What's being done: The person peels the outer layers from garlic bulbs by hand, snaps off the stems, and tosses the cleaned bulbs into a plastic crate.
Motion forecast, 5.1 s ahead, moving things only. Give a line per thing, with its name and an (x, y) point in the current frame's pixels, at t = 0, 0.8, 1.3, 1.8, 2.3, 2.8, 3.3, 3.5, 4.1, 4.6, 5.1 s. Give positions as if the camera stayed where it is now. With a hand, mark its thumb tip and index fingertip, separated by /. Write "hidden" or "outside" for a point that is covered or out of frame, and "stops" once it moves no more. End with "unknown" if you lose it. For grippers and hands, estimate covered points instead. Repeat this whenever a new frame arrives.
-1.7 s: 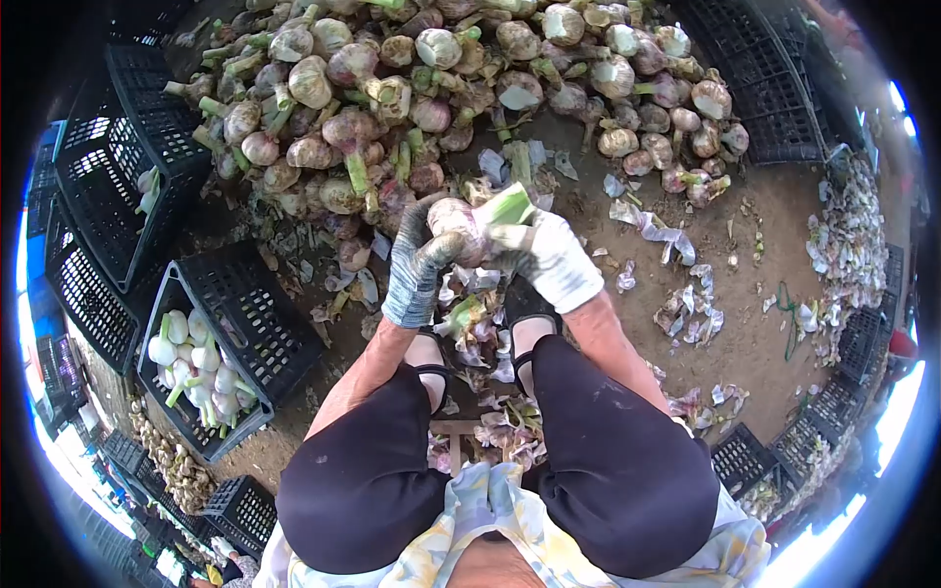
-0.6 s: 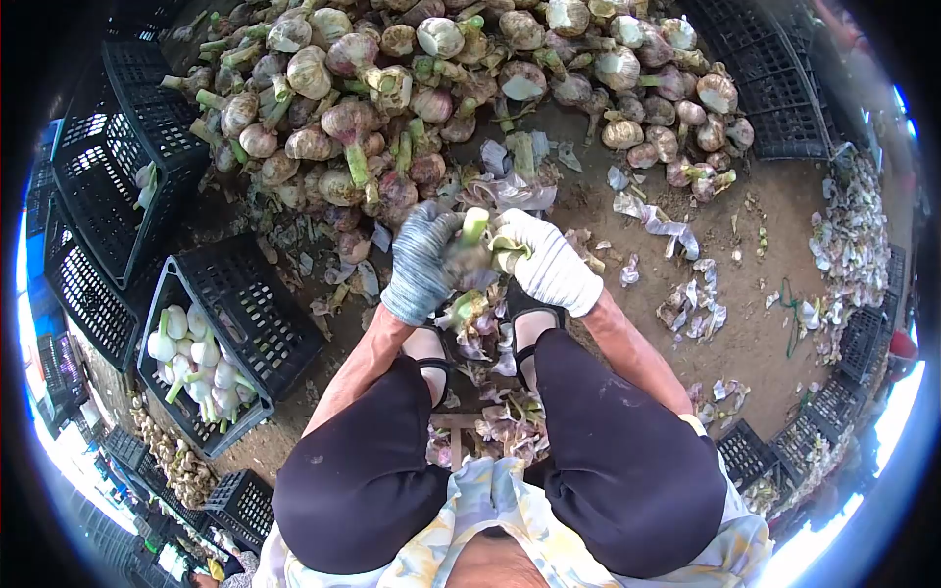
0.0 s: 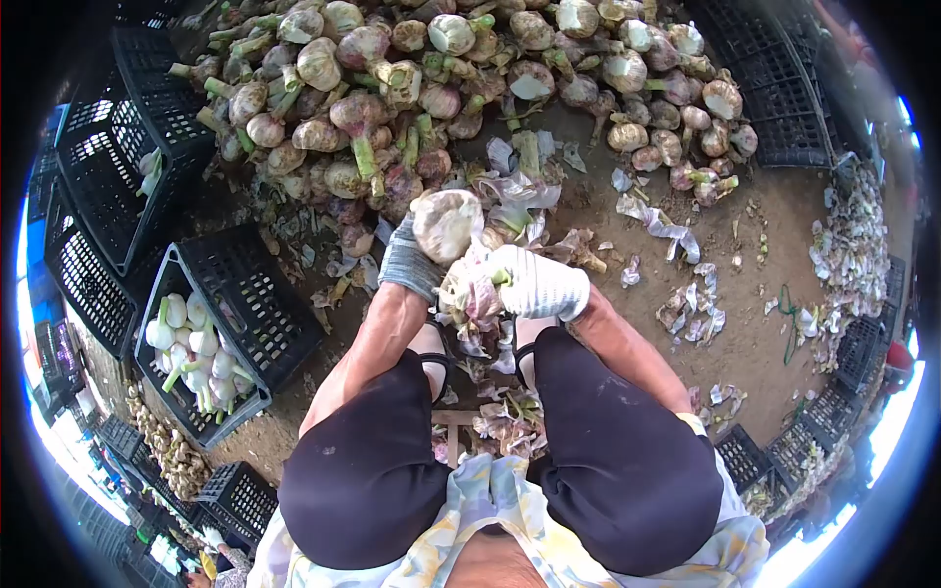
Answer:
large purple-streaked garlic bulb: (447, 225) (446, 237) (311, 325) (210, 402) stops
garlic bulb with short stem: (709, 193) (709, 193) (728, 203) (541, 186) (454, 207) (451, 220) (439, 223) (459, 208) (464, 238) (464, 262) (484, 263)
left hand: (422, 203)/(443, 198) (412, 203)/(420, 202) (177, 305)/(174, 293) (517, 212)/(530, 176) (489, 249)/(441, 179) (481, 252)/(446, 191) (393, 183)/(449, 205) (485, 221)/(446, 165) (449, 214)/(457, 204) (460, 235)/(467, 224) (470, 232)/(476, 224)
right hand: (487, 307)/(462, 298) (502, 231)/(504, 223) (736, 191)/(757, 181) (590, 203)/(584, 180) (476, 189)/(472, 178) (485, 210)/(477, 196) (487, 222)/(480, 197) (499, 215)/(492, 196) (507, 220)/(501, 213) (497, 230)/(488, 225) (549, 182)/(542, 174)

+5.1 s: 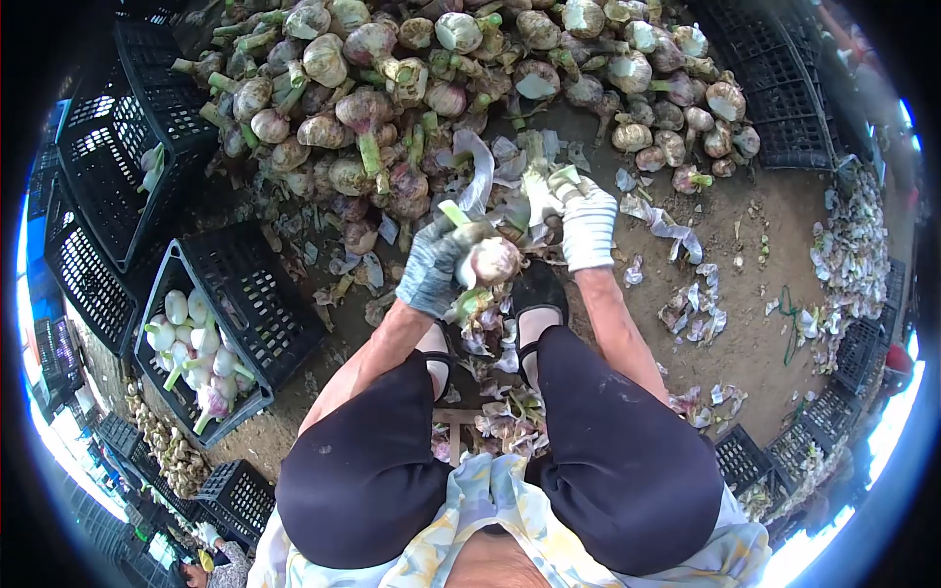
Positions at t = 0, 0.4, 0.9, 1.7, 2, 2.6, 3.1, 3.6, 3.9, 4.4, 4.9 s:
garlic bulb with short stem: (493, 260) (473, 246) (443, 239) (456, 232) (452, 230) (439, 227) hidden hidden hidden hidden hidden
white garlic bulb with green stem: (632, 137) (632, 137) (632, 137) (632, 137) (632, 137) (632, 137) (631, 139) (478, 211) (473, 220) (466, 225) (458, 226)
left hand: (477, 230)/(482, 222) (473, 218)/(460, 215) (420, 202)/(440, 211) (434, 204)/(437, 210) (431, 193)/(449, 195) (396, 196)/(416, 192) (283, 215)/(273, 213) (471, 200)/(476, 174) (487, 226)/(468, 187) (485, 229)/(459, 192) (418, 184)/(462, 206)
right hand: (555, 181)/(548, 173) (490, 244)/(484, 209) (482, 294)/(471, 297) (462, 262)/(469, 246) (515, 225)/(508, 217) (511, 232)/(517, 202) (628, 143)/(632, 127) (517, 183)/(505, 176) (483, 202)/(486, 188) (489, 213)/(480, 201) (491, 237)/(485, 217)

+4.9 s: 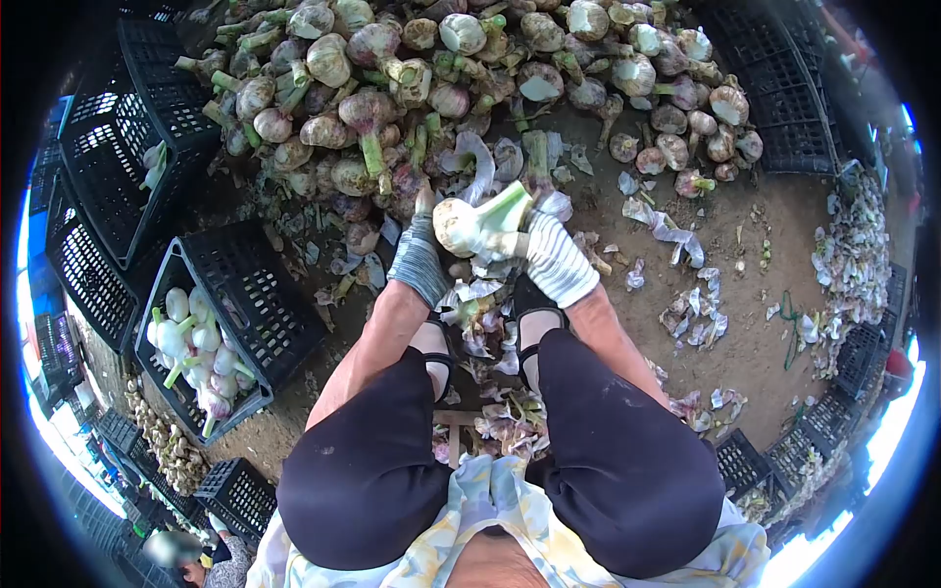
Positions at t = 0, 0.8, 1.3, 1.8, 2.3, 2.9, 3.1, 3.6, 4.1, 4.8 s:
white garlic bulb with green stem: (460, 228) (468, 247) (447, 249) (475, 232) (464, 215) (444, 241) (433, 226) hidden hidden hidden
small garlic bulb with thin stem: (623, 147) (623, 147) (623, 147) (623, 147) (623, 147) (623, 147) (623, 147) (628, 148) (482, 211) (469, 223)
left hand: (420, 186)/(464, 209) (452, 219)/(463, 212) (407, 204)/(439, 215) (459, 202)/(469, 215) (441, 199)/(450, 186) (412, 189)/(434, 204) (397, 187)/(428, 194) (163, 287)/(154, 280) (500, 220)/(487, 190) (451, 210)/(466, 202)
right hand: (493, 240)/(487, 219) (508, 242)/(499, 220) (500, 257)/(491, 222) (484, 264)/(490, 258) (463, 257)/(479, 239) (490, 251)/(484, 204) (466, 308)/(472, 294) (627, 158)/(640, 140) (508, 189)/(501, 181) (492, 210)/(485, 202)

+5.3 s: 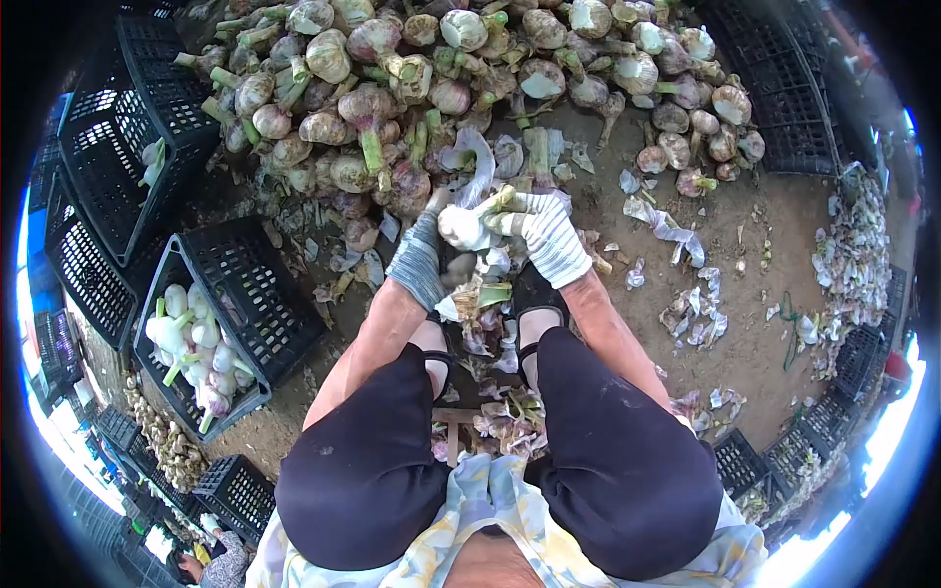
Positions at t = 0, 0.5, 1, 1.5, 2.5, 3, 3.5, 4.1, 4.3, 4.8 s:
small garlic bulb with thin stem: (462, 226) (457, 228) (451, 229) (462, 239) (456, 221) (317, 185) hidden hidden hidden hidden
small pinkish garlic bulb: (651, 159) (651, 159) (651, 159) (651, 159) (651, 159) (651, 159) (622, 166) (478, 220) (478, 220) (469, 225)
left hand: (437, 191)/(472, 232) (433, 200)/(463, 212) (425, 201)/(458, 202) (447, 206)/(457, 199) (439, 197)/(449, 195) (262, 184)/(287, 167) (470, 191)/(495, 204) (497, 217)/(476, 192) (454, 201)/(467, 197) (434, 183)/(471, 213)
right hand: (494, 223)/(486, 214) (498, 230)/(486, 219) (534, 205)/(533, 183) (477, 226)/(475, 219) (469, 236)/(477, 225) (509, 250)/(517, 244) (620, 167)/(624, 153) (502, 195)/(498, 186) (503, 206)/(498, 200) (501, 219)/(493, 208)

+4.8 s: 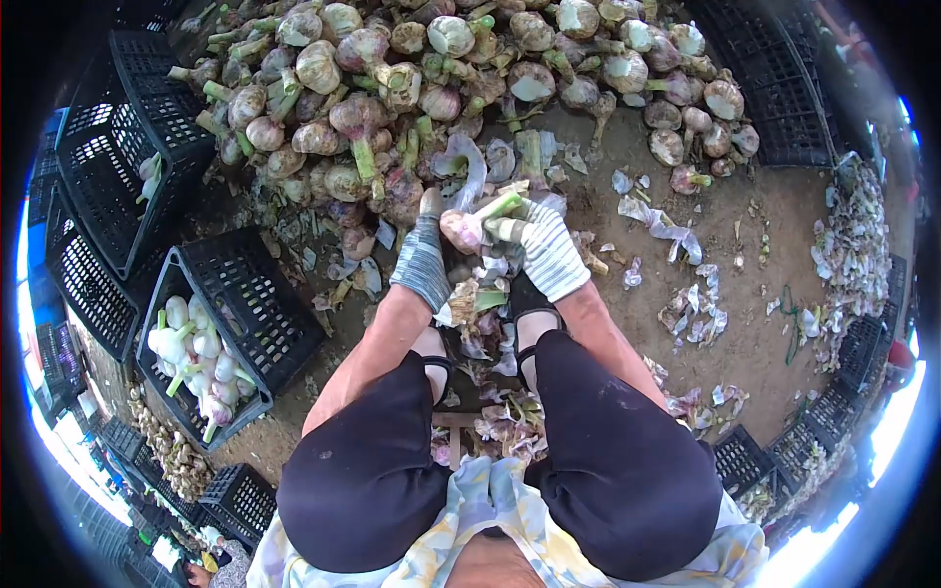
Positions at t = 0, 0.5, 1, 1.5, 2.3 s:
left hand: (426, 190)/(464, 219) (439, 198)/(469, 221) (438, 225)/(466, 210) (428, 207)/(449, 203) (426, 209)/(449, 212)
right hand: (493, 224)/(484, 213) (496, 225)/(488, 213) (532, 189)/(534, 170) (499, 238)/(493, 202) (470, 253)/(478, 243)

